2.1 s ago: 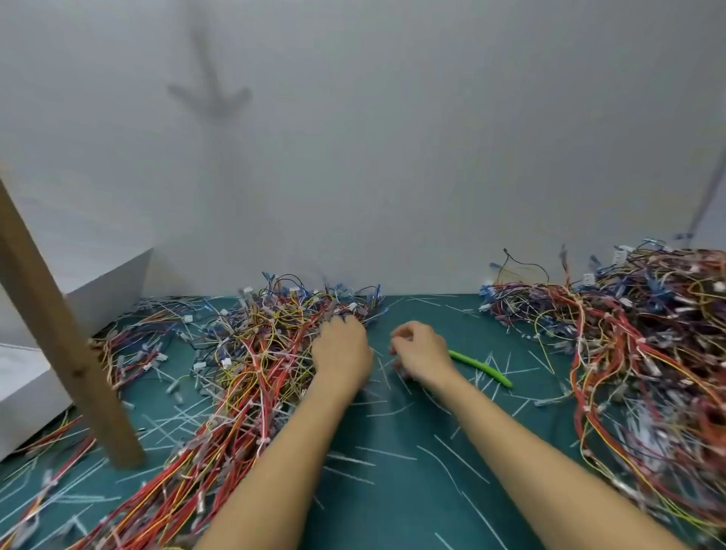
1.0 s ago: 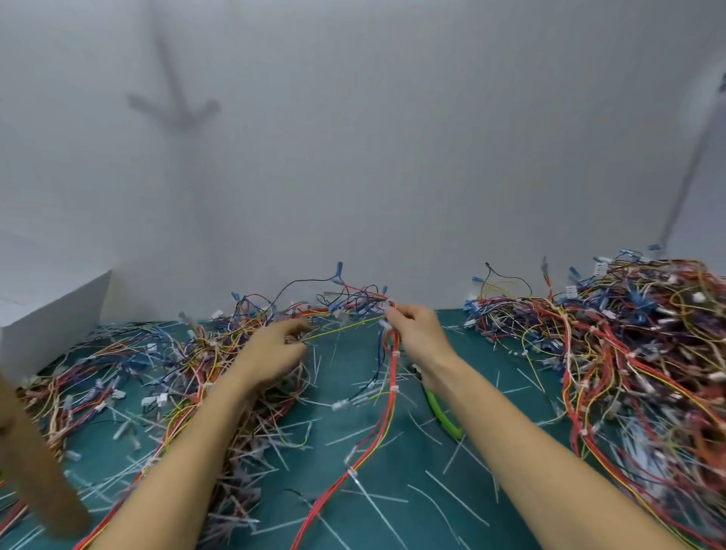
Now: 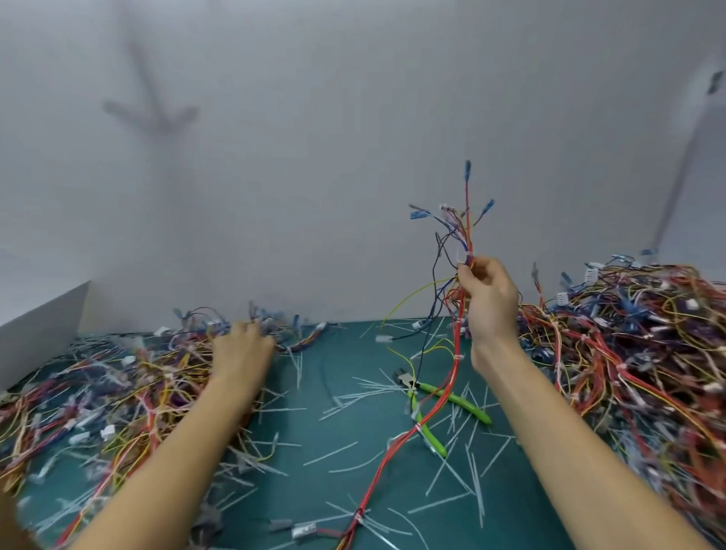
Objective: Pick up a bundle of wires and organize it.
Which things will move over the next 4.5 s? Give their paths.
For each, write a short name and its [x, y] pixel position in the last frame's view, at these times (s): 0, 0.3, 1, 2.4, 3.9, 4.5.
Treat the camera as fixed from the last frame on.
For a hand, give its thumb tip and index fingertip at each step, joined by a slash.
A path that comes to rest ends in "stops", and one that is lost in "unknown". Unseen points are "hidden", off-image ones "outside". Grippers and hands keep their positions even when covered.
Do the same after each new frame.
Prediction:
multicolored wire bundle with blue connectors: [458, 329] [441, 323] [392, 314] [419, 300] [438, 284] [439, 285]
left hand: [262, 351]/[265, 337] [257, 351]/[266, 337] [391, 260]/[384, 245] [388, 297]/[387, 298] [369, 331]/[370, 331] [344, 325]/[348, 301]
right hand: [464, 264]/[460, 266] [441, 265]/[439, 263] [383, 277]/[375, 256] [425, 242]/[408, 240] [438, 243]/[438, 213] [435, 247]/[435, 217]

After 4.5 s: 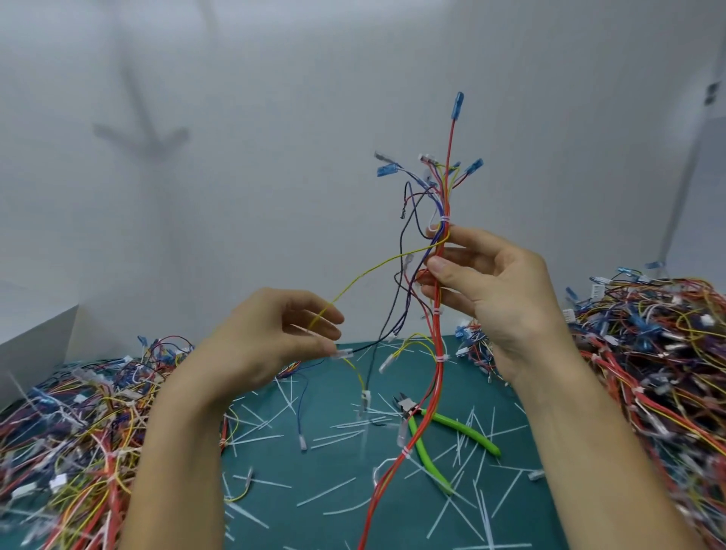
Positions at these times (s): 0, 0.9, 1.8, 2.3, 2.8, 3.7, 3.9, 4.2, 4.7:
multicolored wire bundle with blue connectors: [438, 306] [338, 306] [337, 282] [380, 264] [436, 250] [474, 248] [472, 250] [473, 247] [467, 241]
left hand: [337, 351]/[341, 325] [337, 273]/[325, 240] [309, 235]/[298, 214] [323, 245]/[337, 260] [352, 220]/[330, 221] [380, 380]/[387, 378] [412, 408]/[413, 392] [386, 365]/[388, 371] [356, 297]/[362, 299]
right hand: [432, 265]/[431, 234] [379, 284]/[395, 264] [360, 316]/[352, 304] [385, 286]/[381, 280] [431, 254]/[424, 250] [476, 234]/[466, 229] [474, 232]/[464, 231] [476, 232]/[466, 228] [471, 226]/[462, 215]

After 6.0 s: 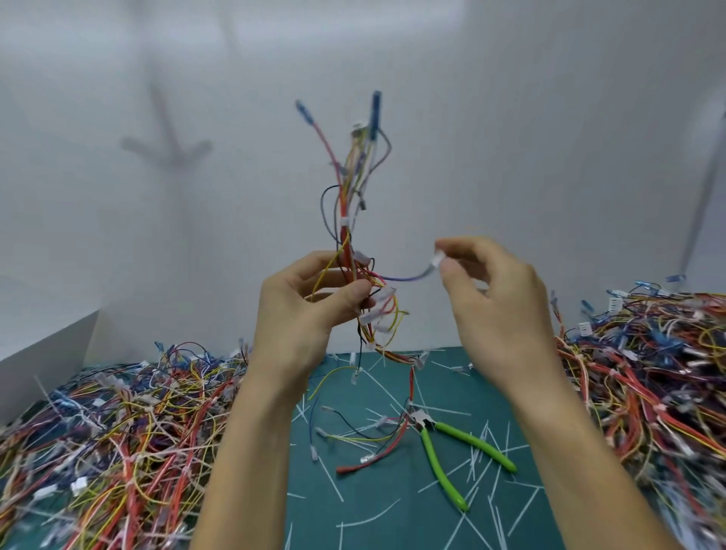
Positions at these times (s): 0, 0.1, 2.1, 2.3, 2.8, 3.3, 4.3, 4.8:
multicolored wire bundle with blue connectors: [361, 301] [368, 300] [315, 257] [287, 246] [295, 243] [299, 253] [384, 299] [344, 308]
left hand: [369, 288]/[368, 262] [377, 290]/[382, 263] unknown
right hand: [446, 258]/[434, 239] [446, 243]/[438, 225] [408, 330]/[392, 321] [416, 328]/[410, 338] [432, 291]/[415, 297] [413, 341]/[390, 322] [387, 297]/[372, 309] [375, 322]/[379, 303]

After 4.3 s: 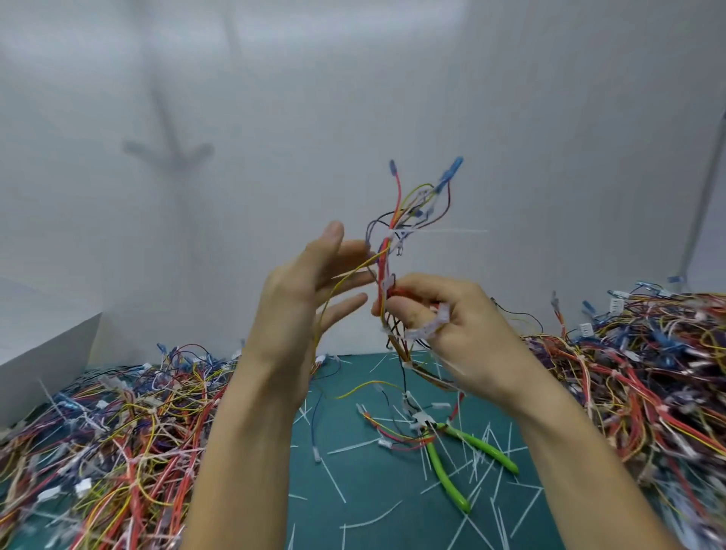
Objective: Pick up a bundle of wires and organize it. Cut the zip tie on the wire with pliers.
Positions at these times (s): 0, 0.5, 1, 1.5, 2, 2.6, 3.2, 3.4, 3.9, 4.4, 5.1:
multicolored wire bundle with blue connectors: [386, 301] [345, 309] [305, 332] [304, 331] [300, 327] [350, 318] [357, 318] [364, 319] stops
green-handled cutting pliers: [449, 445] [449, 445] [447, 444] [453, 408] [463, 266] [429, 283] [414, 297] [415, 299] [414, 296] [416, 298] [419, 312]
left hand: [349, 234]/[371, 251] [329, 255]/[343, 252] [291, 256]/[299, 259] [287, 253]/[292, 251] [286, 260]/[295, 262] [336, 264]/[342, 263] [355, 265]/[359, 250] [360, 264]/[366, 249] [366, 263]/[370, 249] [368, 265]/[370, 255] [372, 261]/[370, 253]
right hand: [389, 299]/[374, 311] [376, 323]/[380, 305] [460, 429]/[459, 404] [472, 385]/[467, 376] [493, 268]/[480, 266] [393, 298]/[426, 304] [391, 287]/[405, 334] [391, 290]/[407, 337] [390, 285]/[411, 333] [393, 288]/[409, 339] [396, 287]/[399, 342]

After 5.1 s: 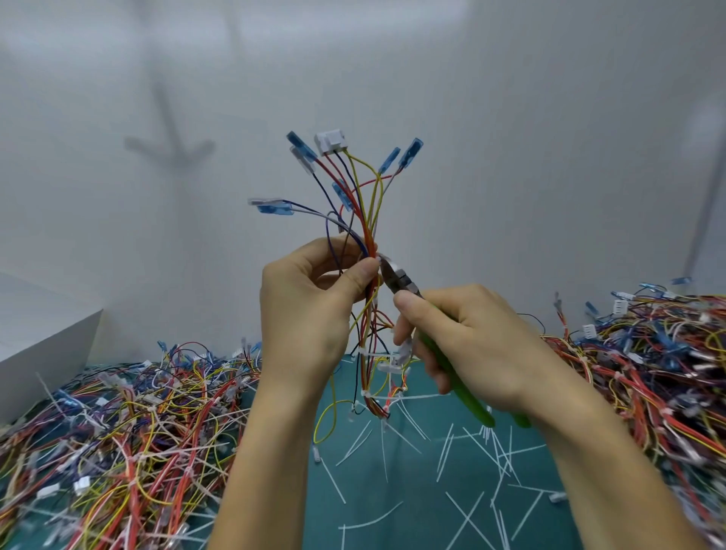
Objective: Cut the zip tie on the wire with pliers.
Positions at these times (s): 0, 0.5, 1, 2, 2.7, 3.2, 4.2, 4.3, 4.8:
multicolored wire bundle with blue connectors: [370, 315] [348, 313] [361, 303] [340, 314] [351, 299] [353, 300] [362, 300] stops
green-handled cutting pliers: [422, 312] [465, 270] [429, 303] [425, 316] [428, 330] [427, 326] [438, 330] stops
left hand: [374, 260]/[372, 251] [328, 256]/[324, 256] [318, 252]/[318, 260] [345, 287]/[344, 285] [360, 285]/[358, 289] [366, 288]/[362, 289] [372, 296]/[375, 291] [369, 297]/[374, 292] [367, 305]/[371, 299]
right hand: [398, 286]/[401, 342] [423, 264]/[434, 285] [383, 318]/[409, 324] [387, 305]/[426, 337] [390, 312]/[430, 322] [390, 307]/[432, 317] [397, 315]/[453, 341] [396, 316]/[448, 343] [391, 320]/[457, 350]

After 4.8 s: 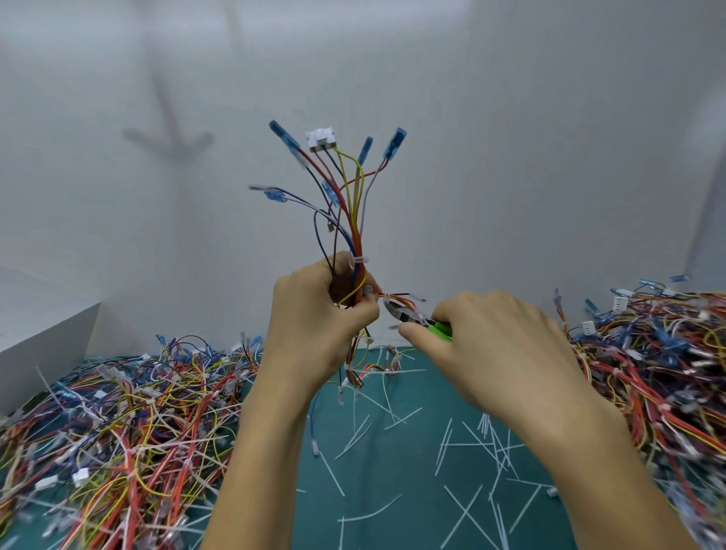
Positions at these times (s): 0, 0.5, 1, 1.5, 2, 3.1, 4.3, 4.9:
multicolored wire bundle with blue connectors: [360, 297] [354, 296] [356, 294] [362, 294] [349, 294] [332, 321] [382, 284] [397, 286]
green-handled cutting pliers: [436, 328] [431, 329] [428, 328] [431, 330] [430, 330] [438, 312] [424, 294] [435, 297]
left hand: [368, 298]/[372, 292] [375, 298]/[379, 293] [376, 296]/[382, 289] [382, 292]/[385, 287] [368, 290]/[370, 287] [312, 259]/[313, 297] [384, 272]/[390, 282] [391, 285]/[399, 294]
right hand: [392, 313]/[458, 344] [392, 314]/[453, 348] [396, 314]/[458, 356] [400, 315]/[461, 355] [400, 315]/[463, 353] [385, 319]/[424, 330] [386, 282]/[390, 301] [413, 287]/[436, 320]

